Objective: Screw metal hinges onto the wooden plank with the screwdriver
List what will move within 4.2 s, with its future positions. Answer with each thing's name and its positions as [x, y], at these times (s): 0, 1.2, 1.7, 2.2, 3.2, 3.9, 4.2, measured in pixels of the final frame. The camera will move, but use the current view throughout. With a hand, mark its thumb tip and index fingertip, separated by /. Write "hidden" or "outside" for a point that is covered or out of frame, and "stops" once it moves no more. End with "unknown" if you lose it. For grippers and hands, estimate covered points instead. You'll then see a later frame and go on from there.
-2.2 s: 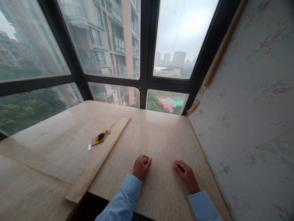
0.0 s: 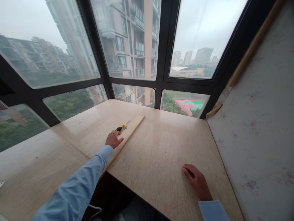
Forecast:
long wooden plank: [123, 139] [121, 139] [123, 137] [143, 138] [187, 157] [188, 157] [190, 156]
left hand: [123, 138]/[119, 134] [128, 140]/[122, 132] [128, 139]/[123, 130] [146, 135]/[139, 129] [191, 157]/[182, 148] [192, 160]/[184, 152] [188, 158]/[185, 152]
right hand: [184, 169]/[182, 169] [185, 168]/[184, 168] [185, 168]/[184, 168] [185, 168]/[183, 168] [196, 162]/[193, 161] [195, 165]/[195, 159] [195, 166]/[195, 158]

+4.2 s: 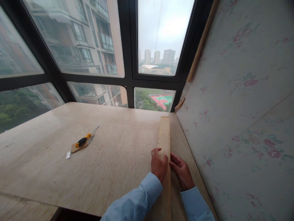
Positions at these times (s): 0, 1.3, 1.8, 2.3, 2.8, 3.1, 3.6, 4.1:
long wooden plank: [164, 155] [166, 161] [167, 163] [167, 164] [167, 163] [167, 161] [167, 161] [173, 160]
left hand: [163, 155]/[160, 149] [159, 152]/[161, 156] [160, 155]/[162, 158] [162, 159]/[162, 157] [160, 158]/[158, 155] [160, 158]/[158, 155] [162, 159]/[159, 157] [163, 159]/[161, 158]
right hand: [169, 161]/[170, 153] [173, 160]/[173, 152] [173, 160]/[173, 153] [172, 161]/[172, 153] [171, 159]/[171, 153] [170, 160]/[171, 153] [159, 172]/[170, 157] [169, 174]/[175, 156]

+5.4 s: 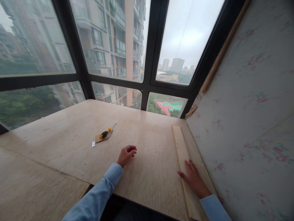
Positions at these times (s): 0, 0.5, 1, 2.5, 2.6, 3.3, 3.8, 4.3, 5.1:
long wooden plank: [185, 163] [178, 154] stops
small metal hinge: [93, 144] [93, 144] [94, 145] [99, 135] [103, 133] [130, 139] [156, 145] [159, 149] [157, 151]
left hand: [137, 150]/[136, 149] [92, 144]/[93, 143] [99, 146]/[94, 142] [100, 135]/[98, 135] [103, 135]/[101, 134] [130, 138]/[131, 138] [155, 146]/[156, 143] [157, 150]/[157, 143] [156, 150]/[158, 150]
right hand: [179, 171]/[184, 162] [158, 171]/[156, 174] [144, 159]/[146, 163] [145, 159]/[146, 165] [145, 159]/[146, 165] [145, 158]/[146, 165] [156, 150]/[155, 150] stops

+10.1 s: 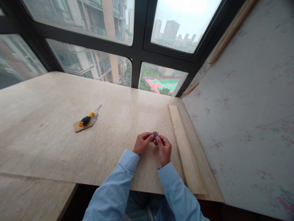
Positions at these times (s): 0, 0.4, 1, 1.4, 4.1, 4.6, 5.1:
small metal hinge: [156, 134] [155, 135] [153, 133] [153, 135] hidden [152, 132] [171, 124]
small metal screw: hidden hidden hidden hidden hidden [173, 123] [183, 124]
right hand: [157, 137]/[157, 136] [158, 137]/[156, 136] [156, 138]/[153, 136] [156, 138]/[155, 136] [113, 127]/[110, 129] [174, 123]/[172, 122] [185, 123]/[184, 122]

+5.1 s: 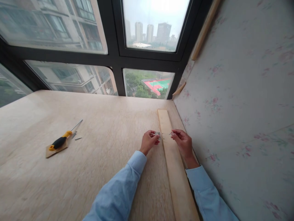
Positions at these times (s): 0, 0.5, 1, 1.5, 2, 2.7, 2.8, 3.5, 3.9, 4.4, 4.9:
small metal screw: [170, 134] [168, 134] [167, 136] [166, 131] [165, 133] [163, 133] [163, 133] [164, 133] [164, 133] hidden hidden
right hand: [172, 133]/[172, 131] [170, 133]/[170, 132] [169, 135]/[168, 134] [167, 130]/[166, 129] [167, 132]/[163, 132] [166, 133]/[161, 132] [166, 133]/[161, 132] [165, 134]/[162, 130] [166, 133]/[163, 130] [167, 133]/[165, 128] [160, 145]/[171, 129]

